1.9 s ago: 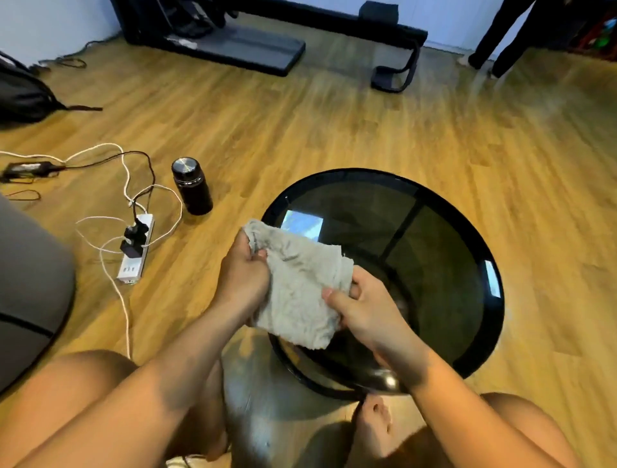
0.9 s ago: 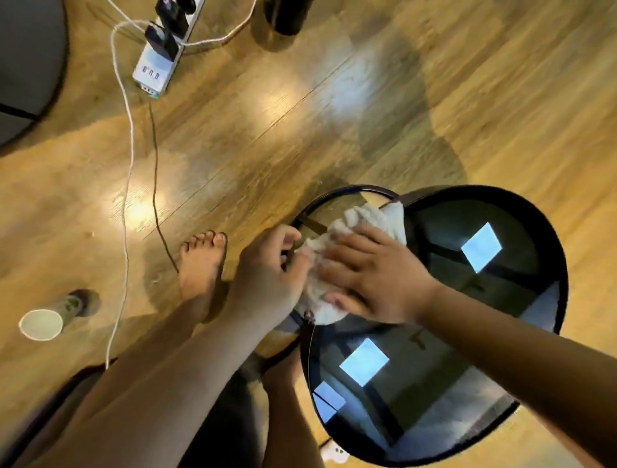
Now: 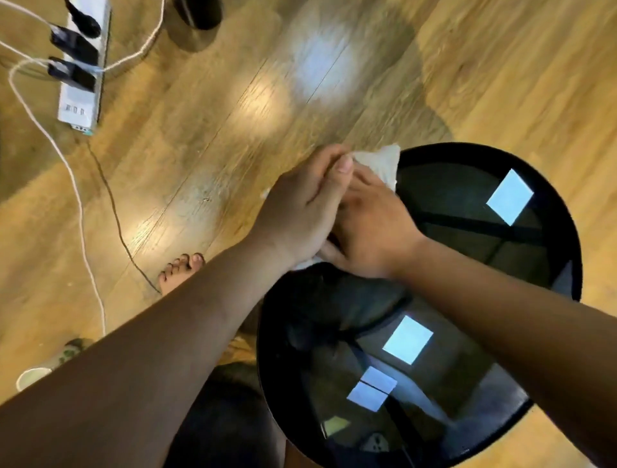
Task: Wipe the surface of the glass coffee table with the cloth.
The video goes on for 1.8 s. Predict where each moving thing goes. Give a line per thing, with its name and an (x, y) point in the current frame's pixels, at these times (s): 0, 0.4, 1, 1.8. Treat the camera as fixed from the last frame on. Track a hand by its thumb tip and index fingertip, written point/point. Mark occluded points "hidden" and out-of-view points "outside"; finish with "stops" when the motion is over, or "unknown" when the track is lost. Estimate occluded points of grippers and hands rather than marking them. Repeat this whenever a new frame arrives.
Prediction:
light grey cloth: (359, 178) (516, 188) (481, 155) (551, 293)
left hand: (348, 166)/(351, 152) (363, 195)/(348, 152) (468, 188)/(461, 135) (492, 321)/(537, 250)
right hand: (314, 222)/(317, 200) (539, 146)/(526, 166) (471, 143)/(473, 146) (590, 271)/(576, 272)

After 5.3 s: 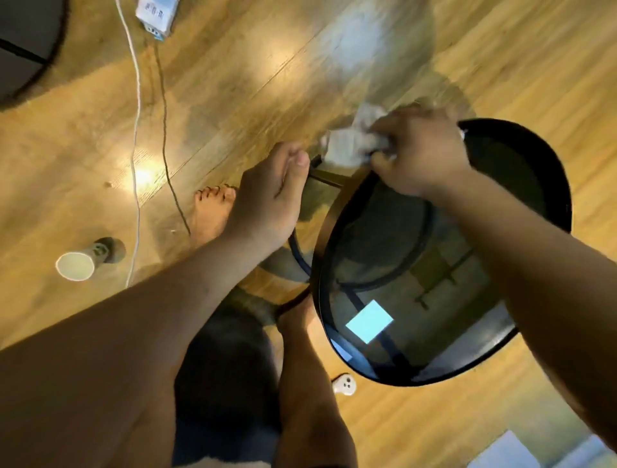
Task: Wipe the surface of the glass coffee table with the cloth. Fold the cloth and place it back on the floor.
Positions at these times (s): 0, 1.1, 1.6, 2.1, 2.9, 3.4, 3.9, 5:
light grey cloth: (371, 140) (465, 105) (587, 153) (534, 368) (477, 260) (410, 451) outside (204, 146)
left hand: (297, 154)/(305, 155) (377, 155)/(369, 162) (391, 199)/(376, 163) (429, 225)/(428, 185) (480, 282)/(494, 262) (438, 446)/(438, 401) outside (161, 136)/(166, 124)
right hand: (377, 136)/(377, 118) (415, 124)/(416, 128) (554, 184)/(569, 177) (531, 365)/(537, 359) (512, 264)/(466, 242) outside outside (246, 156)/(241, 155)

